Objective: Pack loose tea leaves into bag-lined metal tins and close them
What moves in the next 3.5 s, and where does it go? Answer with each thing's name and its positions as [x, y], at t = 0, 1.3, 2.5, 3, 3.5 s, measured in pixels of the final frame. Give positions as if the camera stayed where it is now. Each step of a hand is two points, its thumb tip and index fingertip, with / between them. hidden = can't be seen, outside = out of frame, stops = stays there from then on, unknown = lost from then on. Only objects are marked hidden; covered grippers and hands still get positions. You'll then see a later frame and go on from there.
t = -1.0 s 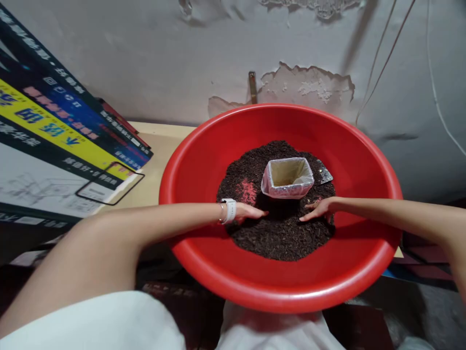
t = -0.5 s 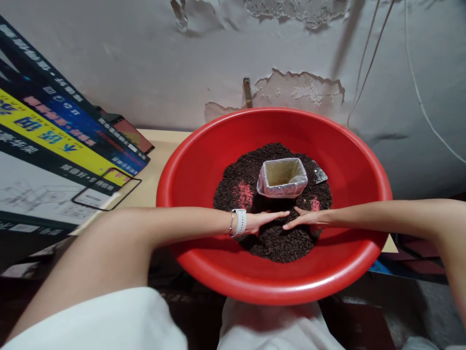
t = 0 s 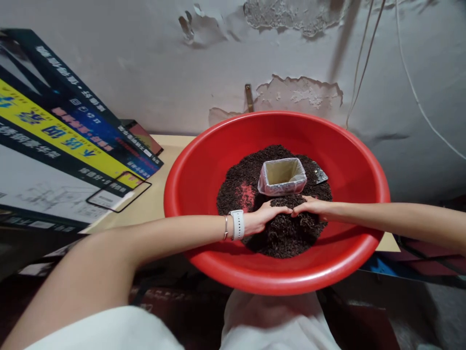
loose dark tea leaves: [284, 216] [310, 142] [278, 228] stops
left hand: [295, 212]/[292, 201] [290, 160]/[292, 150] [261, 139]/[261, 140] [245, 183]/[246, 174] [250, 186]/[244, 183]
right hand: [294, 215]/[288, 204] [300, 141]/[304, 135] [297, 131]/[282, 134] [310, 185]/[312, 184] [298, 213]/[298, 199]

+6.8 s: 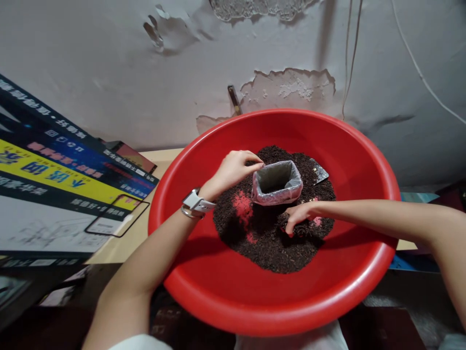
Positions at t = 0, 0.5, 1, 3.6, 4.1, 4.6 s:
silver metal tin lid: [319, 172] hidden hidden [336, 221] [323, 191] [323, 191]
loose dark tea leaves: [299, 227] [278, 154] [277, 238] [277, 238] [277, 238] [281, 232]
left hand: [264, 165]/[265, 166] [234, 148]/[235, 148] [241, 152]/[240, 153] unknown
right hand: [290, 239]/[287, 230] [265, 170]/[265, 159] [270, 143]/[260, 144] [309, 207]/[313, 199] [316, 180]/[316, 169] [289, 221]/[297, 207]

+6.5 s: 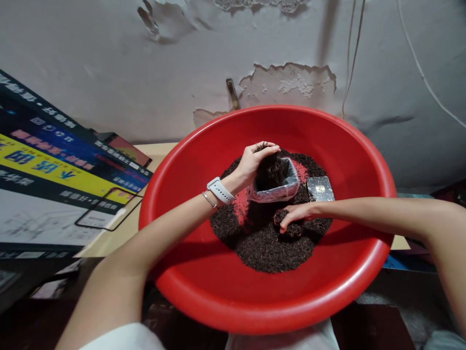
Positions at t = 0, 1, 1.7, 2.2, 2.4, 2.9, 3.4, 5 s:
loose dark tea leaves: [280, 199] [285, 231] [281, 150] [270, 240] [270, 240] [270, 240] [277, 237] [266, 211]
left hand: [280, 149]/[277, 150] [237, 175]/[235, 177] [245, 187]/[242, 190] [243, 191]/[241, 190] [242, 204]/[239, 199] [270, 223]/[275, 217] [271, 225]/[269, 224] [277, 202]/[277, 193]

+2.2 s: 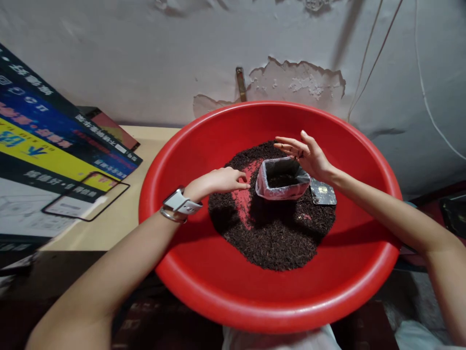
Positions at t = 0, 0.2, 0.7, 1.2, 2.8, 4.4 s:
loose dark tea leaves: [277, 236] [277, 236] [277, 236] [283, 235] [293, 208] [293, 150]
left hand: [250, 186]/[246, 186] [247, 200]/[242, 195] [275, 221]/[278, 215] [275, 223]/[270, 222] [298, 200]/[295, 191] [251, 164]/[248, 164]
right hand: [294, 132]/[273, 141] [279, 164]/[275, 161] [283, 229]/[276, 215] [292, 233]/[299, 226] [299, 229]/[295, 223] [276, 151]/[279, 145]

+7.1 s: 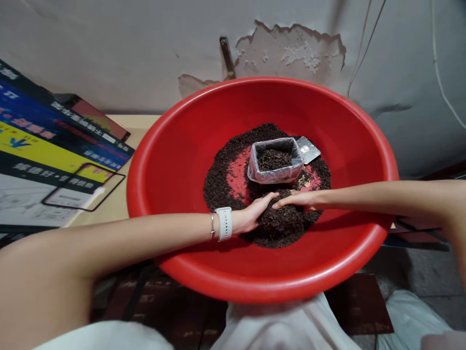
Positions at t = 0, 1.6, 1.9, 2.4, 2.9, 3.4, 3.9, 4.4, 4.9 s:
clear plastic liner bag: [275, 162] [275, 162] [275, 162] [275, 162] [275, 162] [273, 164] [277, 156] [273, 139] [272, 141]
loose dark tea leaves: [280, 214] [293, 198] [288, 155] [285, 125] [269, 218] stops
left hand: [280, 193]/[288, 200] [275, 151]/[277, 149] [248, 138]/[250, 132] [243, 139]/[244, 137] [246, 142]/[247, 138] [249, 142]/[251, 150] [256, 145]/[248, 148] [247, 144]/[239, 145] [216, 93]/[209, 125]

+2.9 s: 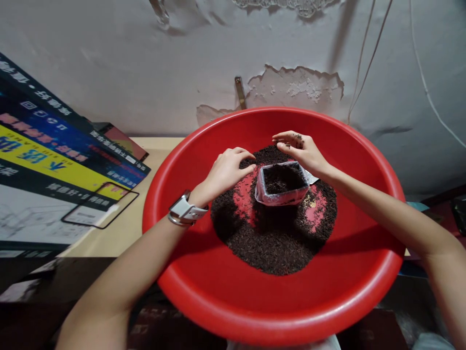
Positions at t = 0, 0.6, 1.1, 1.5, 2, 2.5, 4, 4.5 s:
clear plastic liner bag: [281, 186] [280, 187] [284, 180] [280, 164] stops
loose dark tea leaves: [275, 240] [275, 240] [275, 240] [275, 240] [275, 240] [275, 240] [278, 247] [271, 231]
left hand: [255, 166]/[256, 162] [257, 165]/[259, 172] [264, 168]/[257, 171] [256, 168]/[249, 169] [233, 128]/[224, 154] [267, 231]/[266, 222] unknown
right hand: [276, 146]/[273, 144] [285, 175]/[280, 178] [295, 164]/[300, 165] [301, 165]/[305, 162] [316, 135]/[321, 135] [288, 234]/[277, 224] [274, 245]/[269, 242] [282, 233]/[281, 234]

